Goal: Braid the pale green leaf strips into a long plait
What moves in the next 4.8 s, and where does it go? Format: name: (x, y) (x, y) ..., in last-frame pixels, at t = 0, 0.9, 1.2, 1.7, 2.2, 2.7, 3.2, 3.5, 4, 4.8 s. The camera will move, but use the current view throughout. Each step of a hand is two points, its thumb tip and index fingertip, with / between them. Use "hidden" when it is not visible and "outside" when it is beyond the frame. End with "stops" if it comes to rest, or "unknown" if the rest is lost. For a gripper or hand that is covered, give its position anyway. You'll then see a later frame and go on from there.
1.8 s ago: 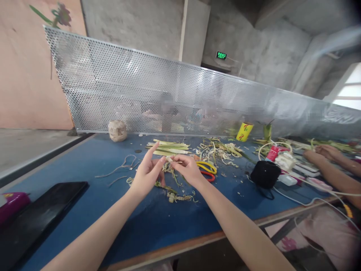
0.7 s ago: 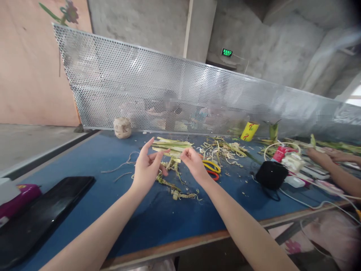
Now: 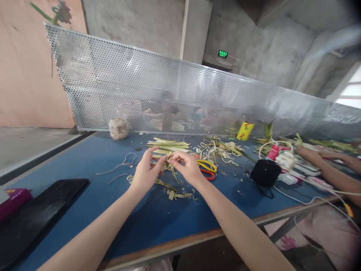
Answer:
left hand: (166, 158)/(160, 148) (173, 159)/(162, 147) (173, 161)/(163, 146) (174, 163)/(166, 148) (177, 164)/(168, 150) (178, 165)/(167, 150) (172, 162)/(154, 142) (173, 164)/(156, 140) (173, 163)/(159, 141) (174, 164)/(154, 140)
right hand: (170, 161)/(173, 165) (170, 162)/(169, 148) (169, 158)/(167, 154) (168, 162)/(161, 161) (169, 157)/(162, 160) (170, 158)/(162, 160) (170, 158)/(160, 154) (169, 160)/(159, 155) (170, 159)/(160, 151) (169, 161)/(160, 155)

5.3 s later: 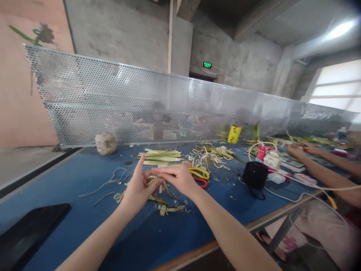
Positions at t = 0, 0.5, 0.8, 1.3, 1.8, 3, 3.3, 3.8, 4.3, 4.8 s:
braided green leaf piece: (159, 179) (156, 177) (156, 178) (160, 181) (161, 177) (163, 177) (161, 179) (165, 176) (162, 179) (164, 180)
left hand: (164, 178)/(144, 154) (152, 168)/(133, 149) (163, 179)/(145, 154) (162, 183)/(149, 157) (157, 178)/(144, 157) (164, 180)/(154, 160) (166, 184)/(156, 163) (163, 177)/(156, 162) (163, 181)/(154, 158) (164, 182)/(153, 157)
right hand: (161, 175)/(153, 170) (192, 148)/(192, 137) (157, 177)/(162, 185) (162, 180)/(172, 189) (159, 178)/(159, 178) (162, 178)/(164, 173) (162, 178)/(163, 178) (169, 165)/(164, 172) (165, 172)/(160, 173) (162, 177)/(156, 169)

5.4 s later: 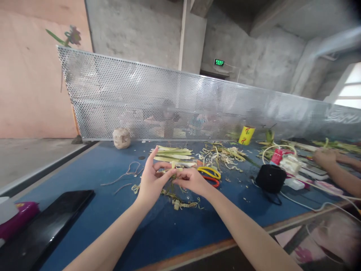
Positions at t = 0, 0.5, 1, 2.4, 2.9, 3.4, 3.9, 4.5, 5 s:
braided green leaf piece: (173, 173) (171, 173) (172, 174) (173, 172) (173, 171) (174, 168) (174, 168) (177, 171) (180, 172)
left hand: (174, 168)/(157, 147) (173, 166)/(157, 151) (173, 166)/(163, 156) (173, 168)/(161, 155) (172, 166)/(160, 157) (172, 165)/(161, 155) (175, 169)/(162, 155) (180, 177)/(158, 157) (182, 177)/(159, 150)
right hand: (172, 183)/(177, 185) (171, 182)/(173, 183) (170, 183)/(181, 187) (172, 183)/(170, 188) (172, 179)/(176, 191) (176, 172)/(170, 186) (175, 172)/(170, 181) (176, 174)/(177, 171) (182, 168)/(181, 173)

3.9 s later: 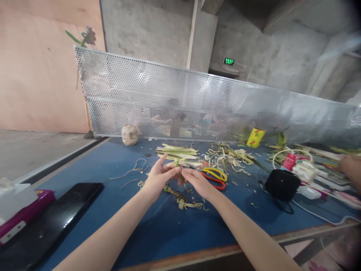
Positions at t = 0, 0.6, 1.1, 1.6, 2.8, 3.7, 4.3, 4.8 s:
braided green leaf piece: (179, 166) (182, 169) (186, 171) (184, 169) stops
left hand: (180, 167)/(168, 152) (186, 176)/(164, 155) (188, 176)/(165, 148) (185, 172)/(164, 151) (186, 174)/(168, 147) (185, 170)/(168, 153) (183, 168)/(167, 150) (179, 165)/(167, 150)
right hand: (181, 171)/(175, 179) (182, 172)/(183, 169) (188, 167)/(186, 172) (185, 167)/(185, 163) (185, 173)/(188, 172) (183, 171)/(186, 172) (187, 167)/(185, 169) (185, 168)/(185, 172)

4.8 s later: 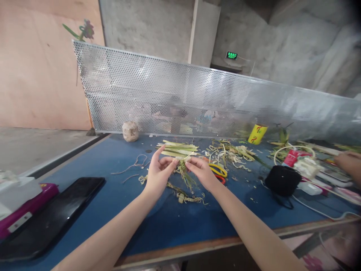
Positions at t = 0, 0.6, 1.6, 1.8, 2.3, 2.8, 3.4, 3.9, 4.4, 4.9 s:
left hand: (179, 160)/(167, 146) (175, 158)/(165, 149) (180, 165)/(174, 153) (182, 165)/(175, 153) (188, 170)/(178, 152) (189, 171)/(176, 153) (188, 172)/(175, 153) (189, 172)/(173, 154) (192, 176)/(178, 154) (190, 172)/(177, 155)
right hand: (185, 164)/(184, 168) (184, 163)/(182, 168) (182, 168)/(181, 160) (184, 167)/(183, 161) (187, 165)/(187, 156) (185, 166)/(188, 151) (183, 170)/(184, 151) (184, 170)/(184, 154) (186, 168)/(187, 152) (187, 164)/(187, 151)

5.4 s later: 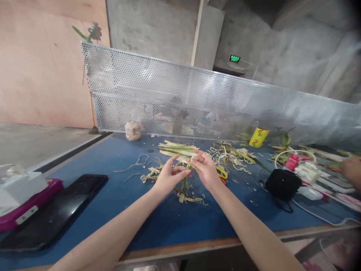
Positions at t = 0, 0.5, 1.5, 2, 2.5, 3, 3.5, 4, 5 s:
braided green leaf piece: (187, 167) (187, 168) (183, 176) (182, 176) (182, 176) (179, 187) stops
wide pale leaf strip: hidden (181, 157) (182, 156) (182, 158) (192, 145) (182, 157) (186, 182) (192, 194) (191, 192)
left hand: (191, 171)/(180, 155) (187, 167)/(176, 153) (182, 170)/(182, 163) (180, 169)/(181, 163) (182, 167)/(180, 161) (177, 159)/(175, 152) (191, 170)/(181, 155) (183, 168)/(178, 148) (185, 169)/(181, 150)
right hand: (192, 160)/(195, 152) (190, 161)/(193, 155) (202, 165)/(198, 162) (202, 162)/(198, 160) (214, 147)/(210, 142) (196, 159)/(192, 158) (190, 164)/(185, 161) (185, 172)/(188, 177) (187, 168)/(188, 178)

